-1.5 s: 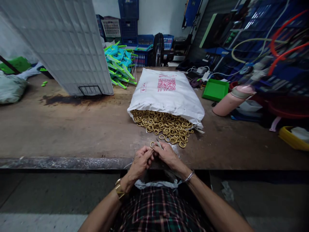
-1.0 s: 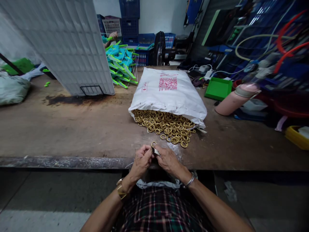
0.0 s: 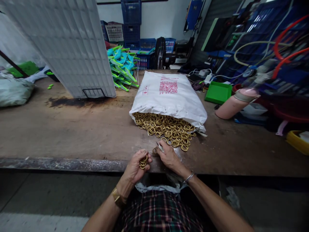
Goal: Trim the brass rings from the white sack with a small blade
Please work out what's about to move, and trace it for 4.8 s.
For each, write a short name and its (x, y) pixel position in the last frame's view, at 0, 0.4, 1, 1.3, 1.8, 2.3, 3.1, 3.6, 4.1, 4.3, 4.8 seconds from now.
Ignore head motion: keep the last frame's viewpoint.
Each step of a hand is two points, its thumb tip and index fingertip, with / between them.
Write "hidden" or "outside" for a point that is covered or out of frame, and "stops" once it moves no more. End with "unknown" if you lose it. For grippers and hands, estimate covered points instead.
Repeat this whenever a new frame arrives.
small blade with white handle: (160, 146) (160, 148) (162, 150) (155, 155) (161, 144) (162, 138) (160, 147) (167, 149) (166, 152) (166, 154) (165, 157)
handful of brass rings: (143, 162) (146, 163) (145, 164) (145, 164) (145, 165) (143, 163) (154, 160) hidden hidden hidden hidden
brass ring: hidden hidden hidden hidden hidden hidden (157, 151) hidden hidden hidden (158, 158)
left hand: (147, 152)/(146, 153) (151, 152)/(152, 154) (152, 153)/(151, 157) (152, 153)/(151, 158) (149, 153)/(149, 158) (147, 153)/(149, 154) (160, 153)/(155, 152) unknown
right hand: (157, 148)/(157, 148) (154, 150)/(155, 151) (158, 150)/(157, 154) (158, 159)/(153, 159) (163, 147)/(161, 144) (163, 142)/(165, 138) (157, 150)/(158, 146) (163, 152)/(164, 157) (163, 153)/(165, 155) (163, 152)/(164, 155) (160, 157)/(160, 161)

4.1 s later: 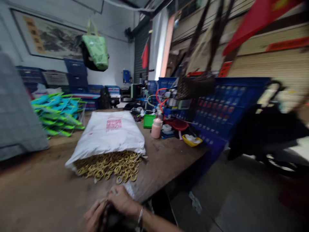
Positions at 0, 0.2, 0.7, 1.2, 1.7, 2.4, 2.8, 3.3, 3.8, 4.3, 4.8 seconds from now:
small blade with white handle: (113, 193) (113, 195) (112, 200) (107, 208) (111, 197) (117, 181) (115, 181) (112, 189) (110, 193) (110, 190) (107, 204)
brass ring: hidden hidden hidden hidden hidden hidden (104, 193) (102, 203) (101, 204) (101, 203) (99, 206)
right hand: (111, 196)/(112, 198) (110, 194)/(111, 198) (107, 203)/(107, 210) (110, 212)/(103, 214) (115, 199)/(113, 199) (122, 182)/(120, 182) (108, 190)/(109, 195) (104, 197)/(107, 200) (101, 199)/(106, 203) (103, 197)/(105, 204) (111, 208)/(106, 210)

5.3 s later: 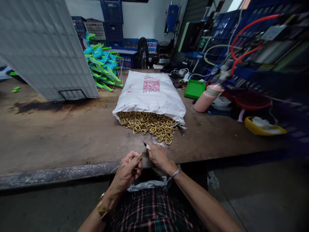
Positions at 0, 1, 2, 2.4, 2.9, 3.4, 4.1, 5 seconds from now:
handful of brass rings: hidden (129, 163) (131, 154) (132, 151) hidden hidden (130, 155) (131, 158)
few brass rings: hidden (145, 144) (138, 147) (140, 147) (142, 147) (141, 147) (138, 149) (137, 148)
left hand: (139, 155)/(138, 160) (133, 151)/(132, 154) (136, 143)/(136, 146) (140, 146)/(140, 149) (141, 148)/(140, 152) (139, 149)/(139, 153) (139, 149)/(138, 154) (134, 148)/(134, 152)
right hand: (150, 150)/(148, 148) (148, 145)/(146, 145) (143, 146)/(144, 151) (141, 144)/(142, 148) (141, 145)/(143, 150) (144, 144)/(143, 148) (148, 150)/(143, 149) (139, 146)/(140, 149)

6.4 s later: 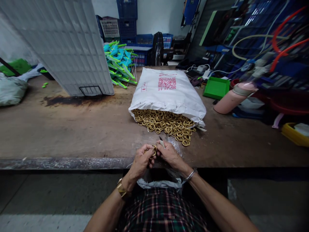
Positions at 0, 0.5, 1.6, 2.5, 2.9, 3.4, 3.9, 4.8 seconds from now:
small blade with white handle: (162, 142) (163, 141) (160, 143) (161, 143) (160, 148) (161, 142) (164, 142) (157, 151)
right hand: (156, 144)/(157, 150) (157, 143)/(158, 148) (156, 144)/(157, 152) (154, 144)/(154, 146) (155, 148)/(154, 151) (155, 144)/(157, 151) (158, 143)/(158, 149) (160, 155)/(154, 155)

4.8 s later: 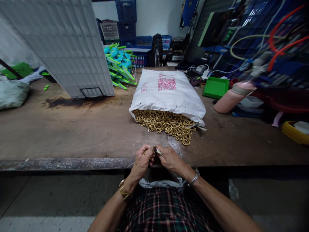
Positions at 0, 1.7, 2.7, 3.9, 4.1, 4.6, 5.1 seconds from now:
small blade with white handle: (158, 151) (159, 136) (180, 148) (159, 152) (156, 149) (159, 134) (164, 143)
brass ring: hidden hidden (175, 155) (156, 150) (154, 149) hidden hidden
brass ring: hidden hidden (159, 135) (159, 135) (159, 135) (157, 140) (156, 147)
left hand: (153, 148)/(153, 152) (170, 173)/(170, 172) (178, 153)/(177, 155) (157, 149)/(156, 153) (156, 151)/(155, 156) (151, 148)/(151, 148) (155, 146)/(154, 146)
right hand: (160, 155)/(155, 155) (163, 138)/(157, 135) (175, 148)/(176, 158) (162, 155)/(157, 155) (162, 151)/(157, 150) (158, 136)/(160, 134) (159, 143)/(159, 145)

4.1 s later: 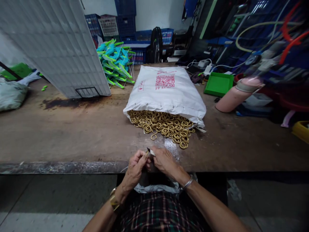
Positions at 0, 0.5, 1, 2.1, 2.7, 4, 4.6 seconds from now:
small blade with white handle: (151, 152) (154, 136) (158, 146) (153, 154) (147, 130) (155, 148) (154, 153)
brass ring: (154, 137) (152, 143) (151, 150) (149, 153) (138, 166) hidden hidden
left hand: (149, 157)/(148, 161) (143, 153)/(144, 153) (147, 151)/(148, 150) (148, 151)/(147, 156) (141, 153)/(142, 156) (149, 153)/(150, 155) (146, 151)/(147, 157)
right hand: (157, 155)/(152, 153) (154, 138)/(156, 136) (153, 147)/(154, 149) (156, 158)/(151, 158) (147, 131)/(147, 128) (149, 150)/(153, 156) (153, 154)/(152, 158)

